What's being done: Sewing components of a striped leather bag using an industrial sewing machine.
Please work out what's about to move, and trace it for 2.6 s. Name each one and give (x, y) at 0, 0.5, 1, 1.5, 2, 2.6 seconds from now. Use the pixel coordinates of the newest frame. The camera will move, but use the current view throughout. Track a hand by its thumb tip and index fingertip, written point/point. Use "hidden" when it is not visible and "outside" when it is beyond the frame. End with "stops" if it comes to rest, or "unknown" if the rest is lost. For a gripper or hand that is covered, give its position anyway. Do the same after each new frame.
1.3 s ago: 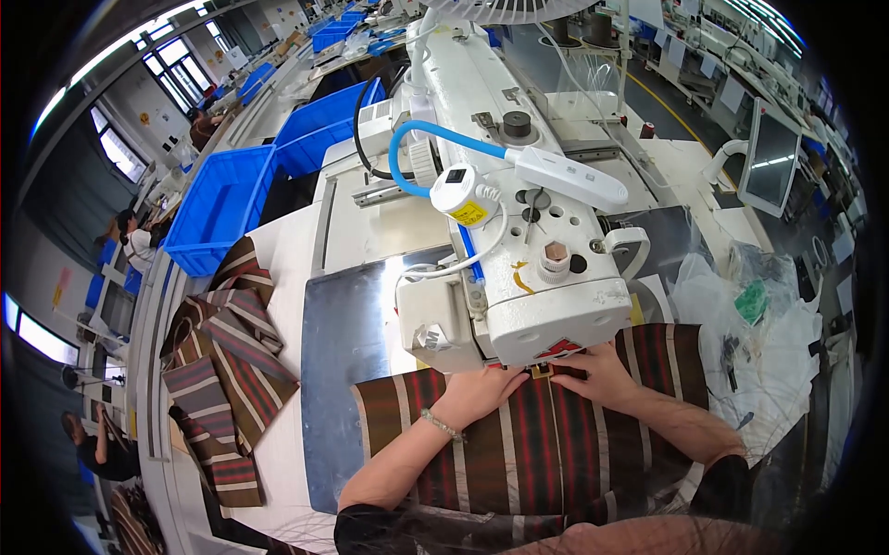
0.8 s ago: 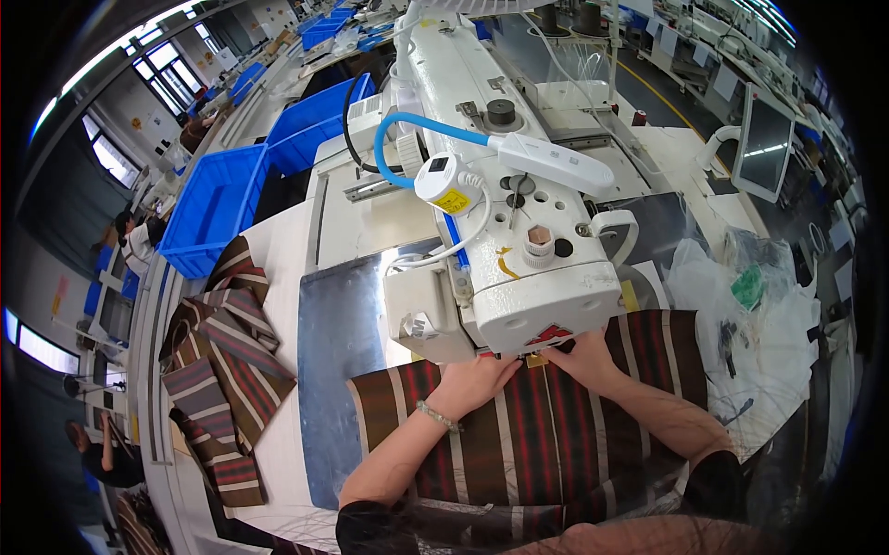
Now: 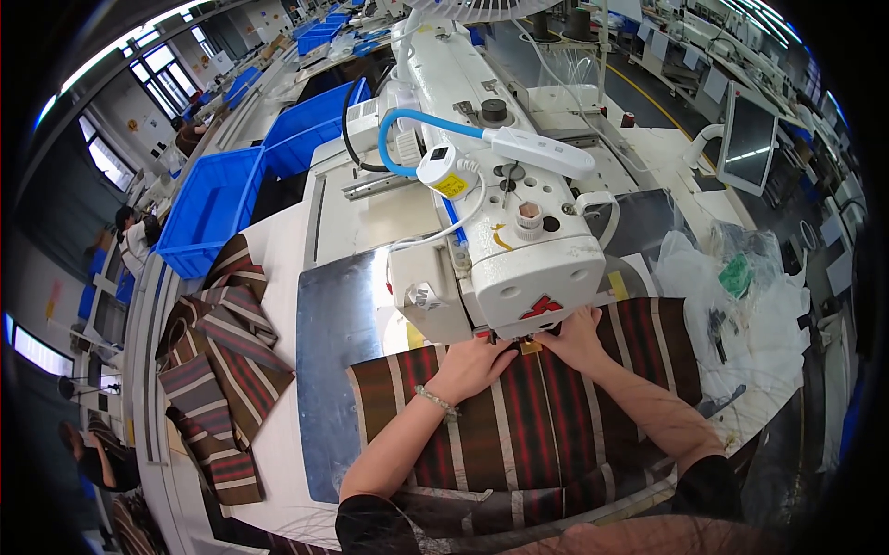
right hand: (533, 335)/(544, 309) (539, 347)/(538, 339) stops

